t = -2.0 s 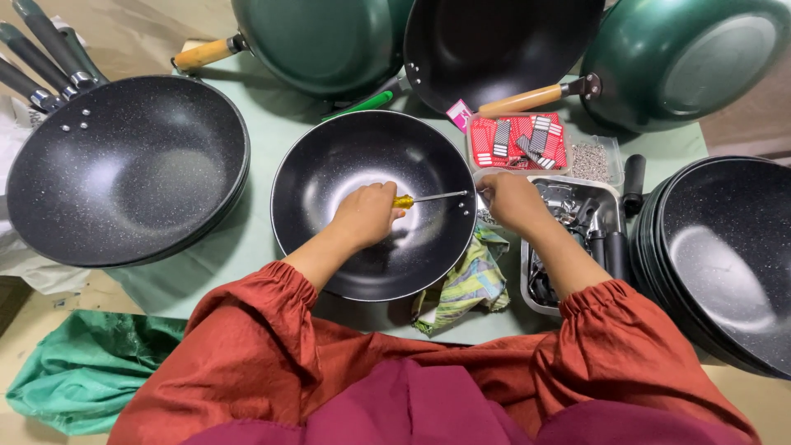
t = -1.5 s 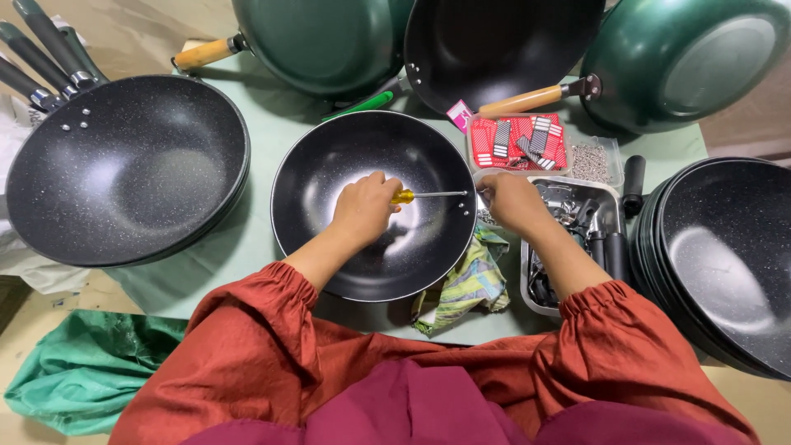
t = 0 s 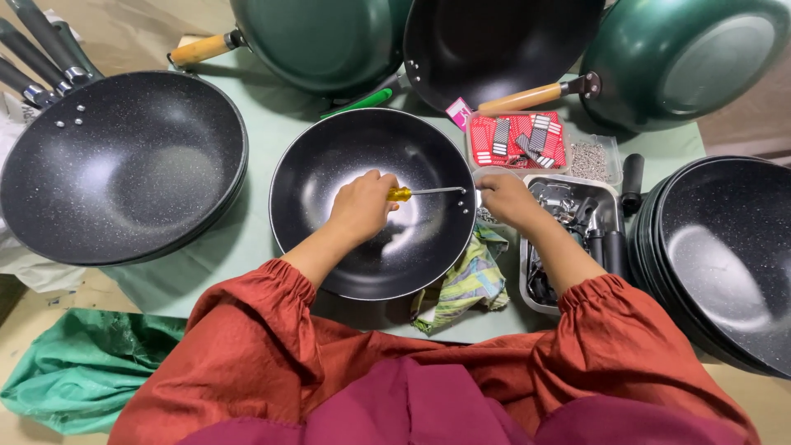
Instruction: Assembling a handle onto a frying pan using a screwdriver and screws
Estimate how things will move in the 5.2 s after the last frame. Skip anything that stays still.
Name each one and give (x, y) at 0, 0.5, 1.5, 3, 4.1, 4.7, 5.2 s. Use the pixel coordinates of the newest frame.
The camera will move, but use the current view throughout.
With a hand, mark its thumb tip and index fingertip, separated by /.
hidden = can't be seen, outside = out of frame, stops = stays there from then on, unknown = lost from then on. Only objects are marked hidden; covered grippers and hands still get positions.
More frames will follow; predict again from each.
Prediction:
left hand: (395, 206)/(391, 192) (394, 207)/(392, 192) (391, 206)/(390, 189) (399, 211)/(390, 195) (401, 211)/(392, 194) (400, 216)/(392, 201) (406, 217)/(396, 208)

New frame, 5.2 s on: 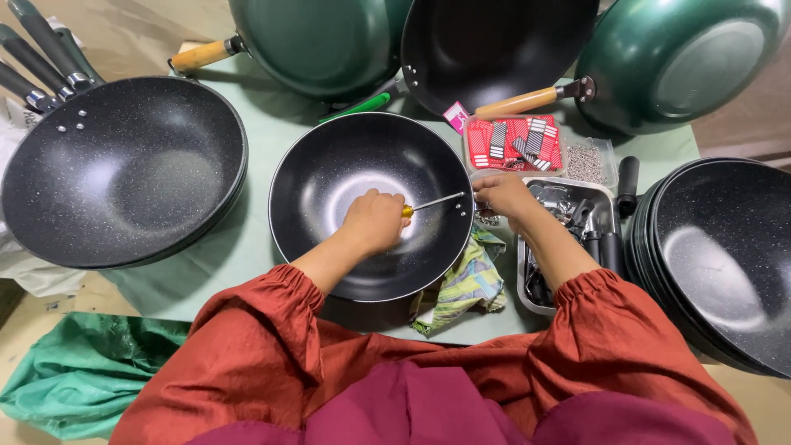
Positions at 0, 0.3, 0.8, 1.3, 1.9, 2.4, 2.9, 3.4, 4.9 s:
left hand: (404, 219)/(394, 210) (402, 218)/(393, 206) (398, 214)/(390, 202) (394, 214)/(392, 202) (394, 213)/(390, 198) (393, 216)/(390, 201) (395, 215)/(391, 197) (398, 213)/(390, 201) (387, 224)/(387, 204)

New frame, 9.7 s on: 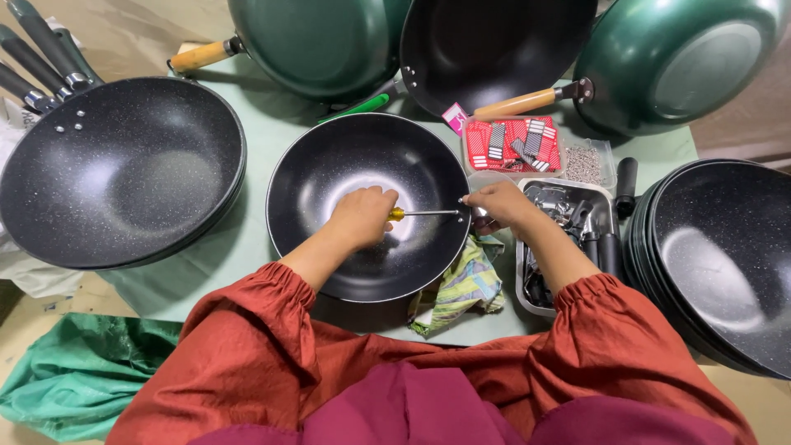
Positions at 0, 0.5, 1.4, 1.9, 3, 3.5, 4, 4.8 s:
left hand: (389, 228)/(387, 206) (390, 230)/(387, 210) (389, 232)/(385, 216) (386, 231)/(384, 217) (390, 231)/(386, 220) (386, 236)/(382, 225) (390, 233)/(385, 221) (385, 221)/(378, 211)

